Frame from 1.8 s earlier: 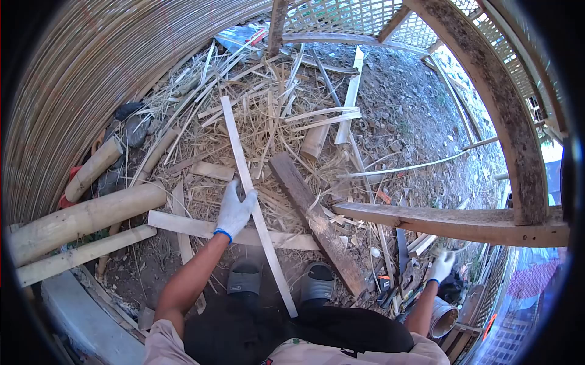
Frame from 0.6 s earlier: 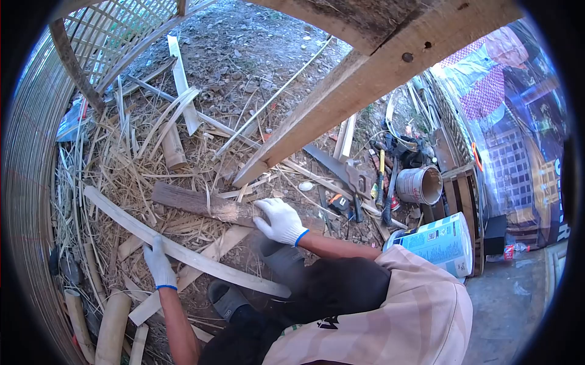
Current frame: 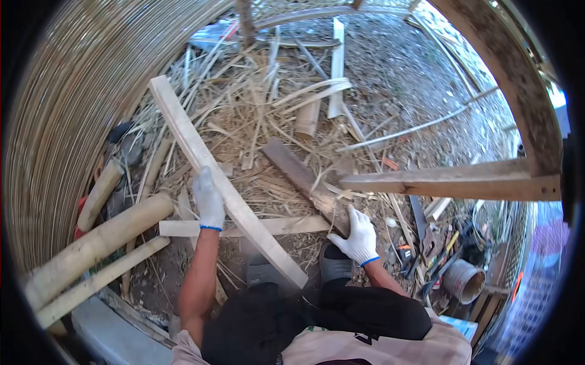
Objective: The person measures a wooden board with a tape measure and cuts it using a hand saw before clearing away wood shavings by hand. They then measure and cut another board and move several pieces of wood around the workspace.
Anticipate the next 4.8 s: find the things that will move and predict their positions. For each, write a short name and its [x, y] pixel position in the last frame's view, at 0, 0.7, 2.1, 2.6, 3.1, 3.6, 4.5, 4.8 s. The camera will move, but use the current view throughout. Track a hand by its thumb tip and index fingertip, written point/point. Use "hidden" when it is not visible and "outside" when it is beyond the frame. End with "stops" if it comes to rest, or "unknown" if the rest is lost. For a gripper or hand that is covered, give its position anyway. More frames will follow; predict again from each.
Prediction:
thick pale wooden board: [220, 187] [205, 216] [233, 258] [250, 256] [246, 272] [251, 253] [256, 245] [256, 245]
dark brown wooden beam: [315, 190] [323, 194] [316, 229] [327, 233] [338, 241] stops
left hand: [205, 167]/[215, 168] [170, 189]/[179, 183] [202, 253]/[210, 237] [225, 251]/[232, 237] [240, 274]/[242, 262] [245, 258]/[250, 244] [223, 107]/[201, 91] [236, 99]/[205, 89]
right hand: [332, 235]/[351, 205] [346, 244]/[360, 217] [316, 245]/[324, 203] [339, 254]/[341, 226] [282, 196]/[287, 166] [280, 204]/[287, 163] [302, 140]/[320, 113] [294, 103]/[314, 102]

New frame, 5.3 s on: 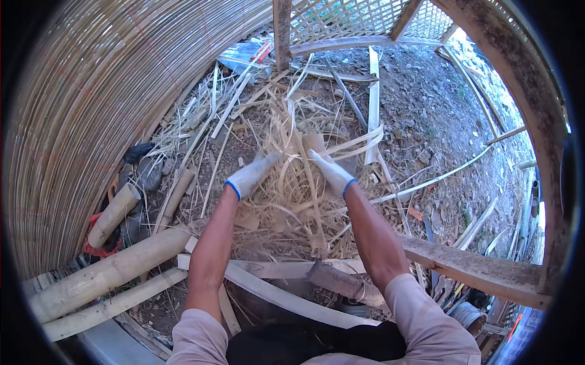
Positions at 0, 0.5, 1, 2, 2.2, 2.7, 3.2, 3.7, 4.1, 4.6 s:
dark brown wooden beam: [349, 286] [349, 286] [349, 286] [349, 286] [349, 286] [349, 286] [349, 286] [349, 286] [362, 293] [348, 299]
large bundle of wood shavings: [291, 169] [245, 134] [267, 220] [356, 326] [379, 323] [421, 316] [508, 221] stops
small bundle of bamboo strips and shavings: hidden hidden hidden hidden hidden hidden hidden hidden [358, 256] [298, 233]
left hand: [278, 154]/[270, 149] [237, 141]/[217, 133] [220, 241]/[258, 210] [408, 341]/[400, 345] [437, 338]/[424, 340] [473, 323]/[465, 325] [554, 238]/[545, 235] [410, 314]/[395, 311] [316, 276]/[303, 249] [308, 287]/[293, 266]
right hand: [310, 151]/[312, 155] [253, 140]/[262, 130] [254, 221]/[245, 215] [400, 326]/[380, 325] [422, 323]/[404, 322] [464, 304]/[453, 300] unknown

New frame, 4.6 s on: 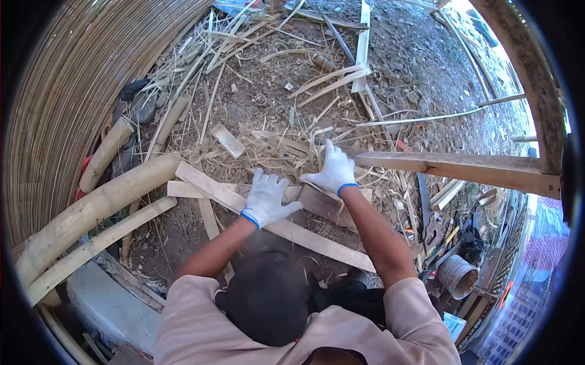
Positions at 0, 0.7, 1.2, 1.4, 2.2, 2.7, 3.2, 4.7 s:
small bundle of bamboo strips and shavings: [288, 146] [291, 127] [298, 77] [291, 68] [279, 115] [264, 131] [289, 152] [523, 234]
left hand: [298, 206]/[283, 185] [247, 175]/[221, 142] [258, 142]/[228, 116] [253, 132]/[230, 117] [237, 170]/[239, 168] [248, 124]/[255, 129] [250, 130]/[268, 122] [538, 211]/[531, 209]
right hand: [303, 178]/[331, 140] [313, 155]/[316, 116] [316, 94]/[315, 52] [315, 85]/[314, 48] [299, 59]/[315, 40] [252, 136]/[271, 115] [264, 157]/[295, 132] [535, 220]/[535, 215]

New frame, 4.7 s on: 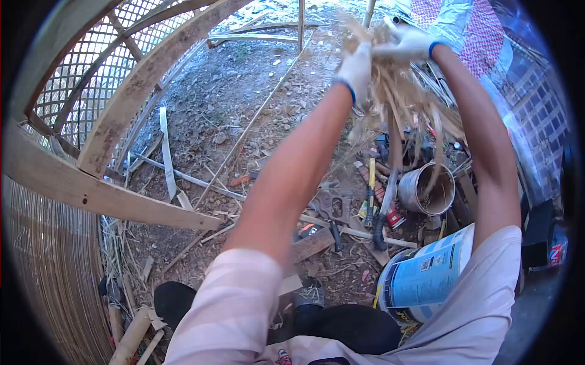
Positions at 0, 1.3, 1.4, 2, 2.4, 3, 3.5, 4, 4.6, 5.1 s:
handful of thin wood scraps: hidden [229, 242] [229, 237] [334, 104] hidden hidden hidden hidden hidden hidden
short flat bamboo offcut: hidden [147, 269] [147, 269] [147, 269] [147, 269] [147, 269] [144, 274] [140, 279] [195, 291] [332, 57]
left hand: [367, 41]/[371, 53] [232, 331]/[225, 317] [233, 329]/[226, 317] [218, 317]/[210, 308] [219, 312]/[211, 302] [169, 277]/[163, 265] [84, 273]/[77, 262] [88, 265]/[86, 253] [79, 283]/[81, 268] [81, 277]/[89, 263]
right hand: [381, 51]/[387, 46] [247, 234]/[242, 227] [245, 234]/[240, 227] [334, 122]/[334, 119] [344, 88]/[345, 95] [235, 239]/[225, 228] [149, 282]/[140, 283] [133, 280]/[129, 275] [152, 280]/[153, 272] outside/[354, 6]

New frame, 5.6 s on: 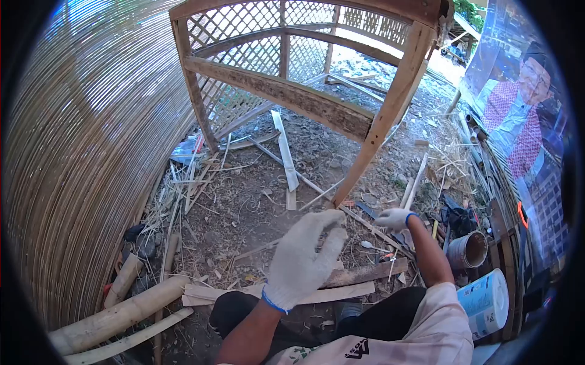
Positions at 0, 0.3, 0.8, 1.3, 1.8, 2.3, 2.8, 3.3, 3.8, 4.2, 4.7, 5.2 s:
thick pale wooden board: [306, 297] [306, 297] [309, 297] [228, 297] [235, 295] [248, 275] [288, 242] [279, 254] [279, 257] [284, 258] [297, 237] [294, 228]
thin pale wooden plank: [254, 290] [254, 290] [254, 290] [254, 290] [254, 290] [254, 290] [254, 290] [254, 290] [254, 290] [254, 290] [254, 290] [311, 245]
dark brown wooden beam: [356, 275] [356, 275] [356, 275] [356, 275] [356, 275] [356, 275] [356, 275] [356, 275] [366, 270] [366, 282] [382, 273] [381, 247]
left hand: [336, 233]/[336, 216] [351, 235]/[351, 213] [359, 220]/[359, 198] [371, 236]/[366, 214] [381, 274]/[377, 260] [364, 269]/[355, 262] [241, 225]/[234, 214] [258, 259]/[248, 253] [294, 262]/[274, 266] [299, 266]/[272, 270] [289, 256]/[282, 261] [286, 266]/[278, 269]
right hand: [377, 224]/[377, 218] [367, 218]/[370, 220] [345, 288]/[346, 269] [331, 303]/[325, 284] [334, 304]/[329, 286] [329, 298]/[326, 282] [308, 244]/[296, 259] [300, 266]/[293, 268] [330, 284]/[326, 268] [352, 292]/[348, 277] [376, 287]/[376, 268] [379, 250]/[385, 231]

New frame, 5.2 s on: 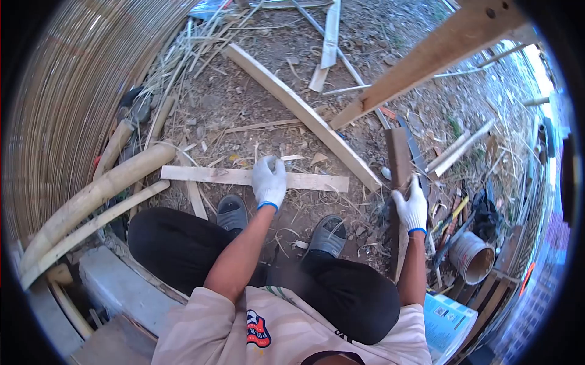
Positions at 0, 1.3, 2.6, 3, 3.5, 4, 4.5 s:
thick pale wooden board: [306, 114] [284, 116] [235, 134] [237, 137] [238, 136] [236, 130] [234, 138]
thin pale wooden plank: [254, 178] [246, 132] [280, 124] [267, 129] [263, 137] [264, 139] [266, 146]
dark brown wooden beam: [400, 196] [418, 215] [418, 215] [418, 215] [418, 215] [418, 215] [442, 204]
left hand: [278, 160]/[269, 159] [226, 136]/[228, 137] [227, 160]/[260, 158] [236, 164]/[263, 165] [254, 165]/[264, 169] stops
right hand: [397, 194]/[415, 175] [343, 194]/[345, 191] [306, 181]/[294, 187] [290, 201]/[296, 178] [289, 207]/[298, 180] [296, 205]/[304, 186] [405, 207]/[425, 205]

